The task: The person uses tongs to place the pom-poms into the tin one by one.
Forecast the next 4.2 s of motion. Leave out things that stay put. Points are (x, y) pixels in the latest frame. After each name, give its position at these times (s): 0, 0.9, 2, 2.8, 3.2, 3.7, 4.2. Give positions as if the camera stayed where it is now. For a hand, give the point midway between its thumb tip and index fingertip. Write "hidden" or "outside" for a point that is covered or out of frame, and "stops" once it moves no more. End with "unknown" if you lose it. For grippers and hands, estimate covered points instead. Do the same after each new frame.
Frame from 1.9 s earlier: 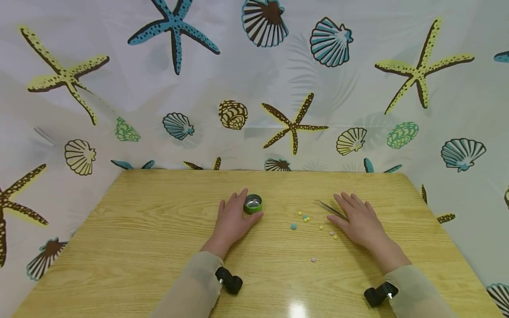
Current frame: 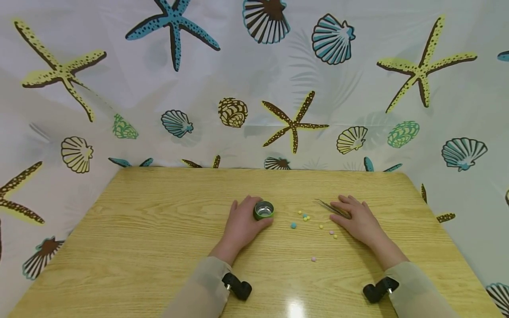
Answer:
metal tweezers: (333, 209) (332, 208) (338, 207) (345, 220) (343, 230) (340, 244) (336, 249)
right hand: (310, 204) (311, 203) (317, 201) (322, 214) (318, 223) (315, 236) (314, 242)

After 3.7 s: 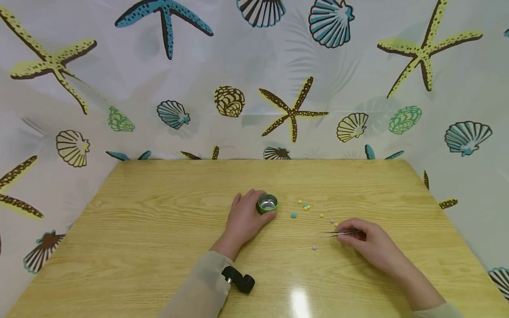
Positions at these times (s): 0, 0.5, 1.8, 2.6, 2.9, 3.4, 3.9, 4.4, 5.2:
metal tweezers: (340, 233) (336, 239) (334, 241) (332, 219) (325, 209) (309, 198) (300, 197) (293, 199) (292, 200)
pink pom-pom: (314, 247) (314, 247) (314, 247) (312, 221) (304, 210) (289, 200) (281, 198) (275, 200) hidden
right hand: (315, 226) (314, 233) (312, 234) (308, 214) (302, 206) (288, 195) (280, 193) (275, 196) (274, 196)

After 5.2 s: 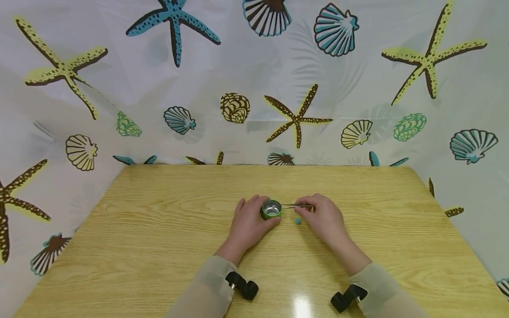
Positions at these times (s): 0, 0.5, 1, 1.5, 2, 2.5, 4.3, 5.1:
metal tweezers: (296, 206) (305, 205) (316, 207) (318, 212) (317, 215) (317, 216) (317, 206) (302, 199)
large blue pom-pom: (297, 221) (297, 221) (297, 221) (297, 221) (297, 221) (298, 221) (298, 208) (283, 200)
right hand: (278, 202) (284, 201) (295, 203) (297, 208) (296, 210) (296, 211) (295, 202) (283, 196)

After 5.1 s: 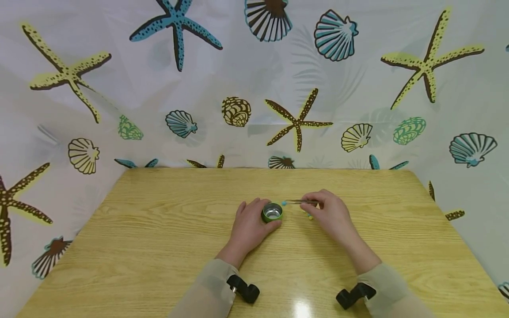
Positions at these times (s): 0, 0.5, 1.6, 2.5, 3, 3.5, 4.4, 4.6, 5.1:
metal tweezers: (303, 202) (298, 204) (296, 205) (299, 205) (305, 201) (319, 200) (324, 206) stops
large blue pom-pom: (284, 203) (280, 205) (279, 209) (279, 208) (277, 211) stops
right hand: (284, 199) (279, 201) (278, 202) (282, 203) (288, 199) (300, 197) (302, 202) stops

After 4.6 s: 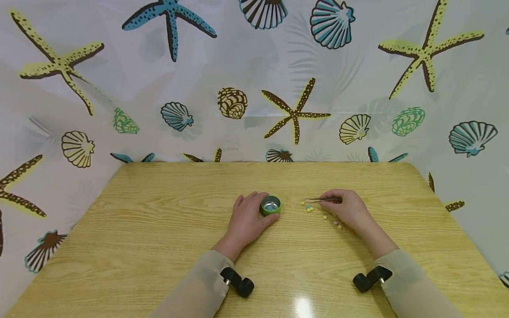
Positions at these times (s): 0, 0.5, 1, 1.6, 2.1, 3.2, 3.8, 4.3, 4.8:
metal tweezers: (322, 200) (321, 201) (320, 202) (320, 201) (319, 202) (316, 197) (301, 194) (294, 196) (294, 198)
yellow pom-pom: (302, 203) (301, 204) (300, 205) (299, 203) (299, 205) (297, 199) (281, 196) (274, 199) (274, 208)
right hand: (300, 197) (299, 198) (298, 199) (298, 197) (297, 198) (295, 194) (281, 191) (276, 194) (277, 195)

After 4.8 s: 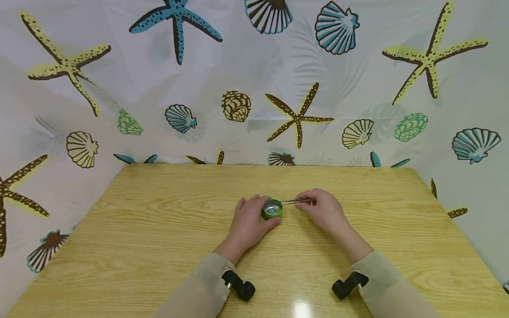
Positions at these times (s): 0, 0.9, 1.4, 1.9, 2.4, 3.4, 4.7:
metal tweezers: (296, 201) (313, 199) (327, 201) (329, 205) (330, 207) (332, 208) (334, 202)
right hand: (279, 198) (293, 196) (304, 198) (307, 202) (307, 204) (308, 204) (310, 200)

